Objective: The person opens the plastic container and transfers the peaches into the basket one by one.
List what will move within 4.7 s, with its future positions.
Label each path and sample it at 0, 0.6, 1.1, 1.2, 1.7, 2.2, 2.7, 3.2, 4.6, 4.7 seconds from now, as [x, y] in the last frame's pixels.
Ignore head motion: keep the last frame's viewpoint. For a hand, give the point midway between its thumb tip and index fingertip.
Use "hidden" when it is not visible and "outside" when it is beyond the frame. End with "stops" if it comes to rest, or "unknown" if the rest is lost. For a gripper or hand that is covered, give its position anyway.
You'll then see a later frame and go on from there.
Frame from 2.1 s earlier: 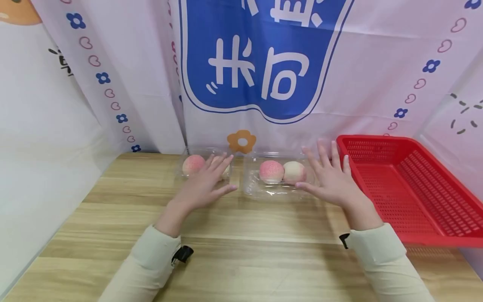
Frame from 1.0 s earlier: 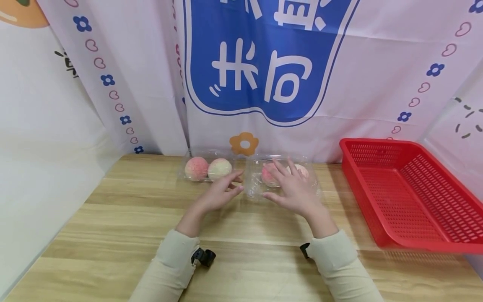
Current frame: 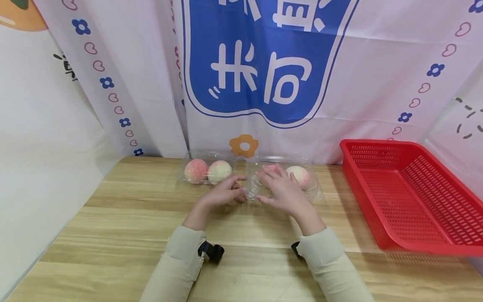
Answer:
right hand: [250, 185] [247, 185] [248, 186] [249, 187] [249, 188] [249, 187] [250, 187] [271, 181] [297, 182] [296, 182]

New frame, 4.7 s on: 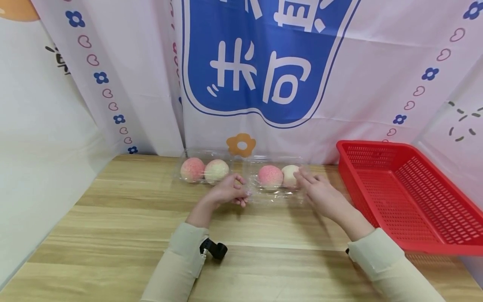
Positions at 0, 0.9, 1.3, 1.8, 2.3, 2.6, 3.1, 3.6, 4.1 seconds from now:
right hand: [294, 182] [293, 182] [295, 177] [296, 169] [297, 160] [299, 151] [300, 140] [299, 133] [301, 128]

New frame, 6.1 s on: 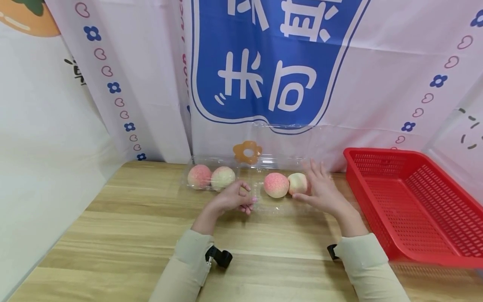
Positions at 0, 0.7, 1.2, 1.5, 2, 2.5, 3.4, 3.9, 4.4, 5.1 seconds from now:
pale yellow peach with pink blush: [299, 185] [299, 185] [298, 186] [297, 186] [295, 187] [294, 188] [292, 188] [294, 184] [298, 175] [309, 164]
right hand: [291, 177] [284, 183] [282, 185] [283, 185] [282, 187] [280, 188] [279, 188] [282, 186] [286, 178] [297, 166]

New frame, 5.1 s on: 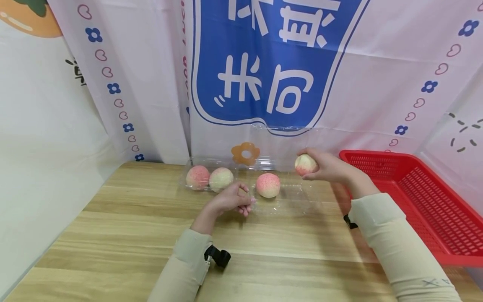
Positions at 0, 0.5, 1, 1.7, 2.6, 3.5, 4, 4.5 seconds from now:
pale yellow peach with pink blush: [306, 165] [319, 157] [342, 153] [369, 155] [373, 169] [373, 183] [374, 186] [373, 187]
right hand: [294, 167] [305, 159] [328, 155] [355, 155] [358, 167] [359, 181] stops

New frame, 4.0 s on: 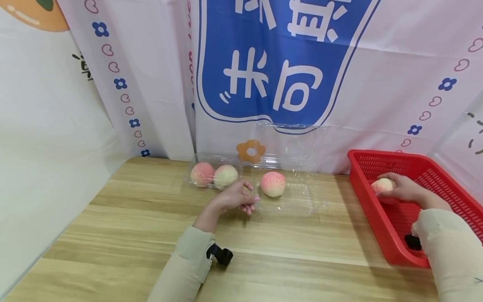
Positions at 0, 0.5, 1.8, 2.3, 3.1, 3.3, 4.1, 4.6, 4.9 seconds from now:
right hand: [368, 186] [368, 186] [370, 151] [358, 143] [334, 132] [325, 132] [290, 150] [274, 167] [269, 171]

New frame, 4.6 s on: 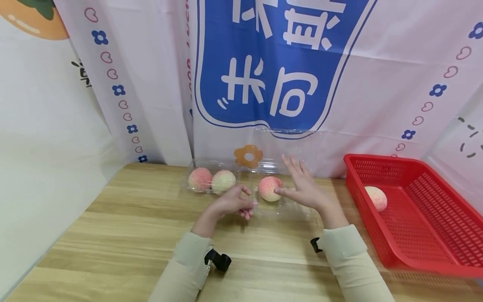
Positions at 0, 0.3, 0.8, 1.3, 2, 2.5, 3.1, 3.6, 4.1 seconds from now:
right hand: [272, 172] [266, 176] [263, 181] [259, 186] [257, 192] [257, 194] [258, 196] [260, 195] [263, 191]

